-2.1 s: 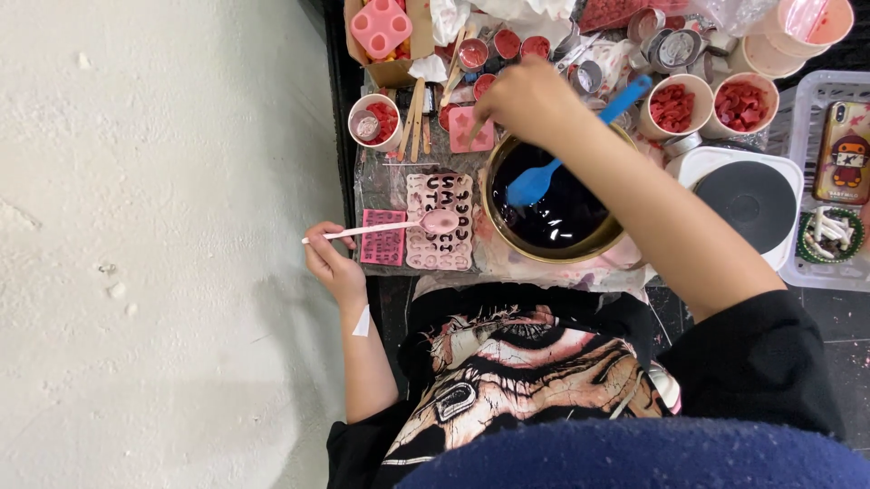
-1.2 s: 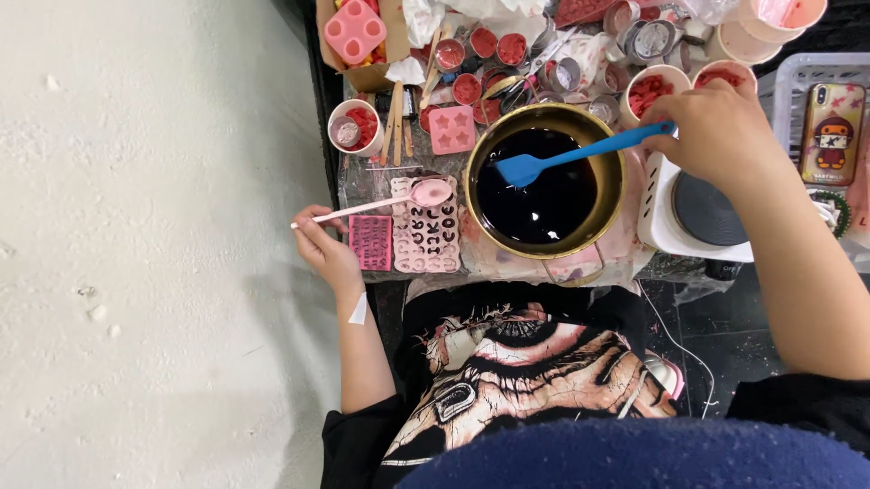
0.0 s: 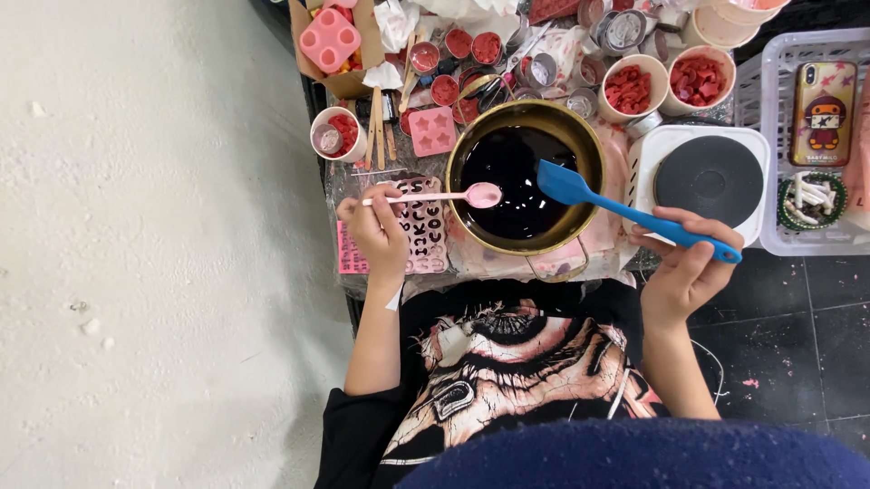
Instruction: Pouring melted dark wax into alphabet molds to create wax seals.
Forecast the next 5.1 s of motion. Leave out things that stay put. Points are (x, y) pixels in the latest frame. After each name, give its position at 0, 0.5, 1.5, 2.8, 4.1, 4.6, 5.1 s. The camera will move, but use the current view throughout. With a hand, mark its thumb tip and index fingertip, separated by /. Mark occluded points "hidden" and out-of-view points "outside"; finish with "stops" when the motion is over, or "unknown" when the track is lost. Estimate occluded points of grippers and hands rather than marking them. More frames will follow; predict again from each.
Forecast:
long pink plastic spoon: (432, 197) (413, 201) (364, 201) (402, 205) (400, 199) (367, 202) (364, 202)
blue silicone spatula: (633, 215) (634, 216) (613, 216) (615, 218) (610, 216) (561, 217) (546, 213)
left hand: (379, 193)/(397, 196) (344, 197)/(369, 198) (304, 218)/(325, 213) (328, 217)/(351, 213) (327, 203)/(354, 202) (302, 217)/(325, 212) (301, 220)/(324, 216)
right hand: (708, 242)/(696, 228) (720, 243)/(702, 229) (691, 236)/(671, 221) (693, 239)/(669, 228) (688, 236)/(667, 225) (606, 235)/(604, 228) (575, 244)/(588, 233)

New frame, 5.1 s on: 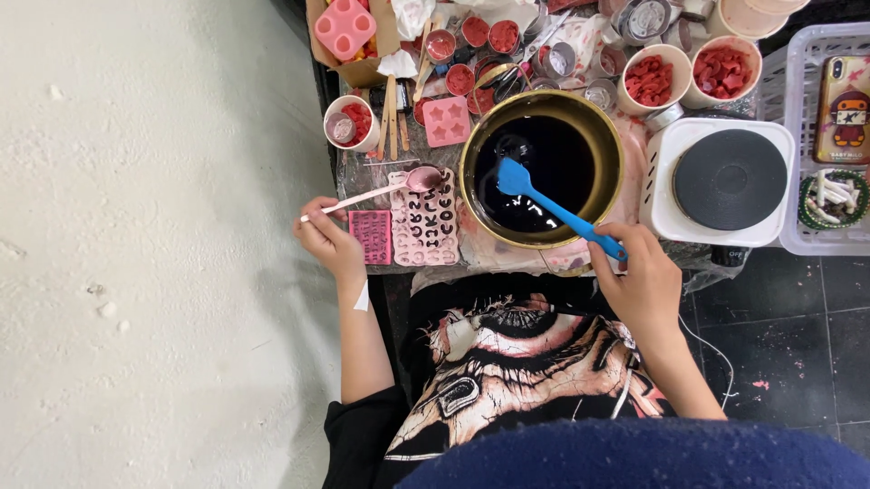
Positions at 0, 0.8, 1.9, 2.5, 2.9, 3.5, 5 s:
long pink plastic spoon: (374, 194) (435, 187) (435, 211) (377, 138) (386, 115) (458, 85) (445, 88)
left hand: (311, 212)/(334, 207) (354, 195)/(379, 193) (401, 278)/(412, 250) (322, 183)/(340, 171) (352, 172)/(357, 159) (415, 147)/(418, 134) (392, 197)/(393, 186)
right hand: (588, 244)/(602, 233) (591, 244)/(607, 228) (591, 249)/(607, 232) (598, 241)/(616, 220) (545, 192)/(551, 168) (504, 120)/(511, 114) (433, 108)/(427, 109)

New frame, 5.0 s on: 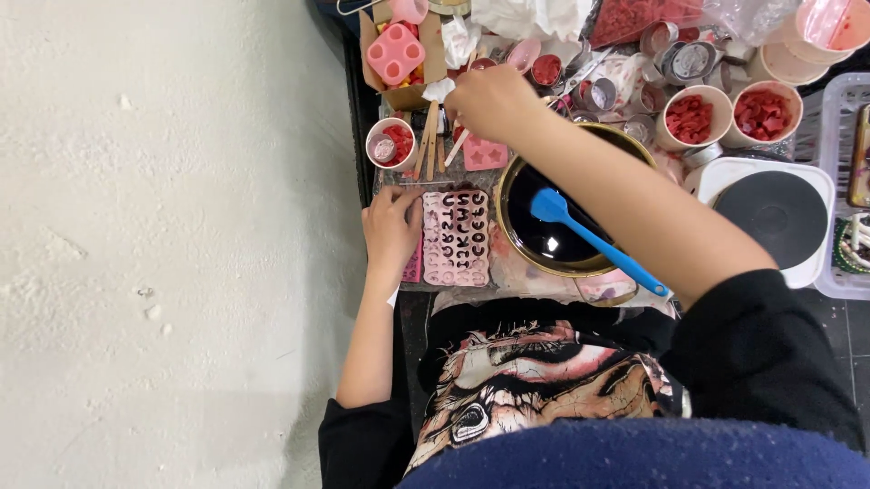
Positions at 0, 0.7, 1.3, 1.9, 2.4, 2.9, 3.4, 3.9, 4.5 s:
flat wooden stick: (440, 139) (440, 139) (416, 155) (424, 162) (438, 158) stops
flat wooden stick: (426, 141) (426, 141) (426, 141) (426, 141) (426, 141) (426, 141) (426, 141) (424, 130) (455, 139)
left hand: (418, 200)/(420, 190) (422, 202)/(420, 195) (424, 204)/(419, 194) (424, 197)/(423, 183) (431, 193)/(431, 181) (430, 189)/(428, 175) (439, 182)/(435, 173) (439, 184)/(437, 180) (454, 198)/(465, 186)
right hand: (465, 115)/(459, 117) (450, 108)/(438, 101) (406, 144)/(406, 140) (416, 149)/(424, 126) (446, 130)/(442, 116) (462, 134)/(454, 136) (442, 118)/(438, 109) (434, 109)/(438, 105) (451, 102)/(461, 94)

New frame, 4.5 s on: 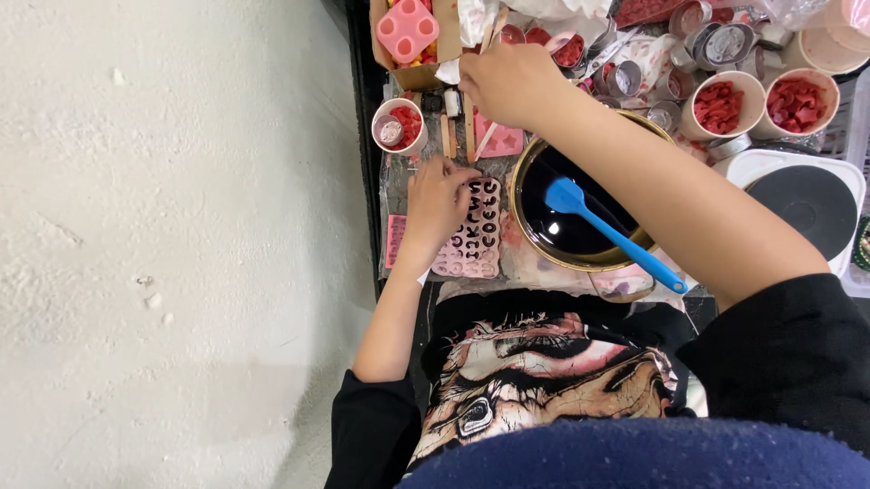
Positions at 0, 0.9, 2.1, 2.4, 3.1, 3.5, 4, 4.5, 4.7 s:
blue silicone spatula: (613, 235) (613, 235) (613, 235) (613, 235) (631, 225) (630, 217) (655, 223) (691, 235) (684, 230)
flat wooden stick: (469, 126) (493, 142) (499, 130) stops
left hand: (462, 187)/(474, 174) (473, 191)/(482, 175) (426, 181)/(434, 162) (430, 181)/(434, 166) (546, 198)/(542, 190) (539, 197)/(544, 187) (575, 208)/(564, 206) (572, 202)/(554, 202) (575, 194)/(568, 190)
right hand: (464, 85)/(475, 76) (493, 128)/(507, 121) (502, 101)/(512, 94) (496, 108)/(511, 95) (656, 269)/(667, 245) (669, 266)/(674, 242) (708, 257)/(710, 248) (724, 264)/(740, 256) (717, 263)/(723, 255)

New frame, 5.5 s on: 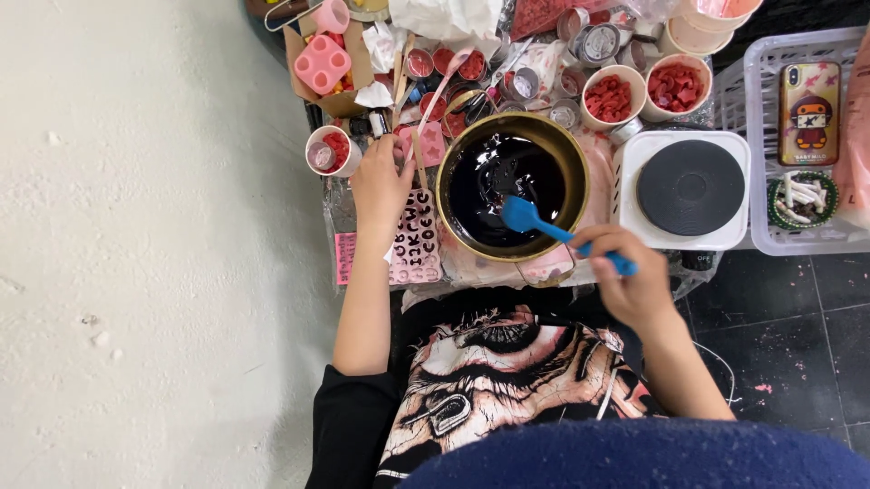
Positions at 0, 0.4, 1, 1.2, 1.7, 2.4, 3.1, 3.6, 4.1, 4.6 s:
long pink plastic spoon: (432, 105) (408, 97) (402, 100) (373, 152) (445, 201) (404, 214) (352, 245) (343, 253) (339, 255) (332, 263)
blue silicone spatula: (564, 236) (573, 233) (592, 225) (602, 226) (610, 232) (605, 234) (597, 233) (572, 224) (437, 256) (430, 291)
left hand: (413, 161)/(400, 148) (378, 130)/(373, 121) (373, 130)/(378, 121) (317, 190)/(329, 182) (400, 212)/(411, 216) (328, 231)/(348, 231) (279, 270)/(303, 264) (291, 289)/(316, 275) (268, 293)/(292, 280) (273, 292)/(296, 283)
right hand: (591, 252)/(595, 253) (603, 251)/(605, 253) (624, 242)/(621, 237) (640, 244)/(634, 239) (647, 250)/(643, 245) (645, 248)/(638, 243) (634, 246)/(626, 239) (607, 248)/(602, 231) (440, 307)/(431, 289) (449, 339)/(423, 328)

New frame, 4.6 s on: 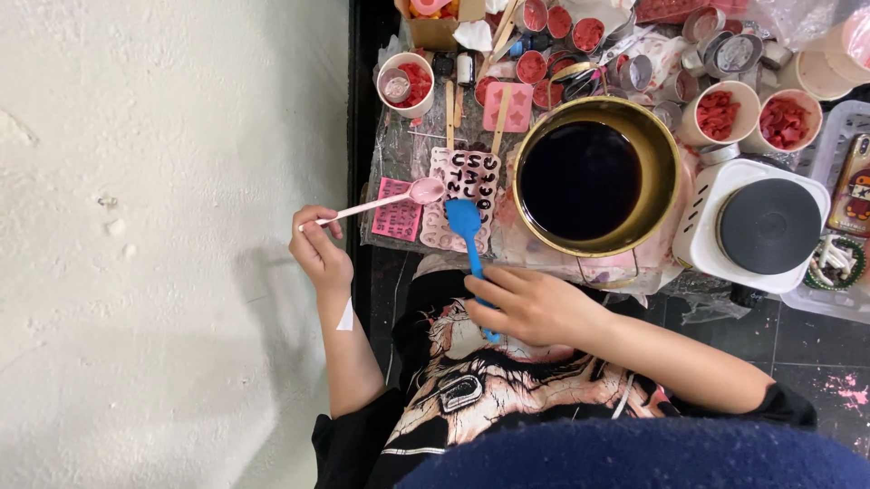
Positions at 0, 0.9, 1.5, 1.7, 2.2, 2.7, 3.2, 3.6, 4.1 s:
long pink plastic spoon: (374, 205) (374, 206) (375, 205) (372, 206) (376, 206) (377, 204) (376, 204) (379, 198) (482, 172)
blue silicone spatula: (473, 262) (483, 279) (486, 246) (496, 274) (505, 223) (522, 270) (508, 230) (548, 249) (669, 233)
left hand: (309, 220)/(332, 217) (311, 221)/(333, 217) (312, 217)/(334, 214) (309, 220)/(330, 216) (312, 219)/(333, 215) (314, 217)/(336, 214) (308, 222)/(331, 216) (307, 217)/(331, 211) (399, 163)/(422, 166)
right hand: (497, 317)/(475, 301) (503, 338)/(488, 317) (501, 302)/(491, 277) (525, 346)/(503, 309) (517, 290)/(516, 257) (542, 348)/(536, 305) (521, 284)/(523, 264) (580, 278)/(573, 281) (782, 298)/(718, 287)

